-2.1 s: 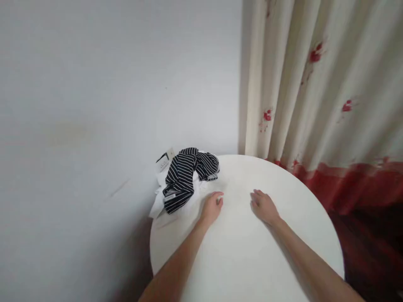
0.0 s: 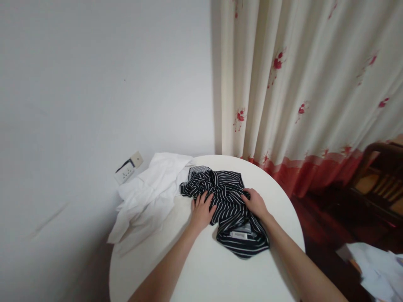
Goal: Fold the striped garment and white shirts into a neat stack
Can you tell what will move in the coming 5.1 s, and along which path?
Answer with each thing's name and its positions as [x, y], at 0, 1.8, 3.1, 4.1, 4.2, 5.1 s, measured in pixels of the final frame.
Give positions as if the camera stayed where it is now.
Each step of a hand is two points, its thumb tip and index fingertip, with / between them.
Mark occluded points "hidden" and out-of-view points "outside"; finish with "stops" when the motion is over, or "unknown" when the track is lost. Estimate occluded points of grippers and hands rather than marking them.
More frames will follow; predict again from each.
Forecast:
black and white striped shirt: [229, 206] [225, 187] [223, 233] [228, 212] stops
left hand: [214, 205]/[214, 194] [207, 164]/[207, 152] [201, 190]/[202, 183] [202, 170]/[207, 159] [198, 173]/[200, 164] [202, 175]/[205, 171]
right hand: [242, 195]/[242, 190] [264, 154]/[263, 152] [253, 190]/[248, 191] [246, 147]/[240, 145] [244, 151]/[240, 148] [236, 166]/[236, 170]

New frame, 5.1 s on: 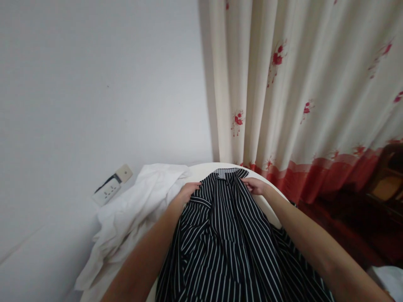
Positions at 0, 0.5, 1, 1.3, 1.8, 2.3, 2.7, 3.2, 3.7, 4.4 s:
black and white striped shirt: [228, 239] [234, 240] [240, 243] [238, 248] [242, 262] [236, 258] [236, 245] [235, 245] [233, 248] hidden
left hand: [198, 189]/[201, 184] [197, 182]/[196, 168] [207, 216]/[213, 204] [180, 219]/[192, 208] [145, 255]/[151, 231] [196, 186]/[194, 182] [196, 175]/[194, 171] [219, 188]/[217, 179] [204, 188]/[201, 181] unknown
right hand: [237, 178]/[237, 182] [247, 169]/[247, 165] [270, 190]/[275, 186] [280, 194]/[279, 194] [272, 211]/[270, 202] [254, 226]/[253, 211] [252, 226]/[251, 210] [247, 224]/[246, 208] unknown

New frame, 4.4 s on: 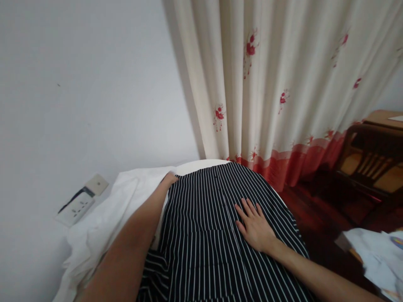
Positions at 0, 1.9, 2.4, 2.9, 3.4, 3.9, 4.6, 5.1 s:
black and white striped shirt: hidden [225, 241] [225, 242] [225, 240] [228, 242] [230, 263] [232, 270] [232, 270]

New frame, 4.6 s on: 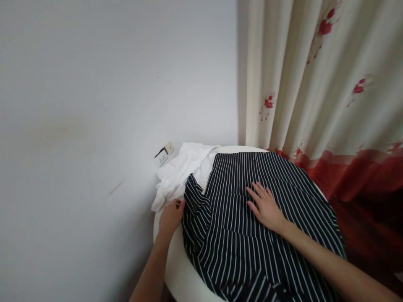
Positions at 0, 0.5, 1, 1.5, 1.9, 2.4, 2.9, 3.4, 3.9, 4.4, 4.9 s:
left hand: [184, 200]/[182, 204] [189, 204]/[185, 198] [186, 200]/[185, 188] [215, 235]/[223, 221] [203, 247]/[210, 232] [195, 255]/[208, 230] [197, 236]/[204, 228] [222, 223]/[224, 206] [227, 240]/[233, 218] [225, 266]/[234, 233] [224, 217]/[225, 201]
right hand: [250, 202]/[247, 189] [237, 215]/[235, 201] [237, 215]/[235, 201] [248, 207]/[241, 204] [244, 194]/[246, 186] [244, 176]/[244, 168] [260, 190]/[262, 184] [257, 193]/[260, 184] [257, 193]/[256, 186] [252, 194]/[253, 185] [246, 200]/[244, 190]

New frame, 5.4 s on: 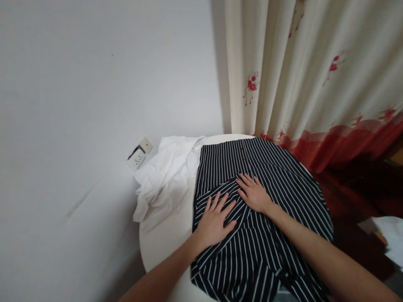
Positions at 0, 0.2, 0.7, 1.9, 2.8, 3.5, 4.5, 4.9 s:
black and white striped shirt: [255, 216] [254, 216] [252, 216] [252, 207] [248, 202] [252, 203] [252, 208] [253, 204]
left hand: [236, 222]/[237, 201] [234, 220]/[236, 201] [235, 219]/[237, 199] [240, 201]/[239, 185] [236, 197]/[238, 184] [237, 197]/[238, 184] [240, 205]/[251, 194] [253, 198]/[263, 200]
right hand: [239, 190]/[236, 180] [239, 190]/[236, 179] [239, 189]/[237, 178] [318, 173]/[312, 168] unknown

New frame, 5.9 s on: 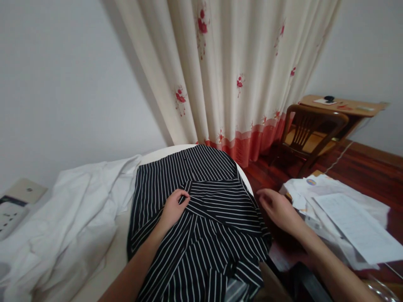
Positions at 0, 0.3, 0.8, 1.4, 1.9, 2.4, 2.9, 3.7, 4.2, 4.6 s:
black and white striped shirt: [196, 218] [199, 220] [199, 221] [202, 224] [203, 224] [206, 226] [201, 233] [204, 232] [203, 225] [201, 217]
left hand: [189, 197]/[189, 197] [192, 199]/[195, 195] [195, 201]/[199, 196] [206, 208]/[206, 193] [201, 206]/[204, 194] [192, 203]/[197, 190] outside/[214, 291] outside/[207, 299] [188, 274]/[192, 277] [184, 250]/[183, 245]
right hand: [260, 203]/[253, 198] [233, 182]/[232, 182] [241, 180]/[235, 177] [225, 197]/[222, 185] [245, 177]/[244, 171] [246, 180]/[243, 172] [261, 247]/[250, 244] [264, 296]/[260, 274] [261, 262]/[253, 247] [255, 260]/[251, 248]

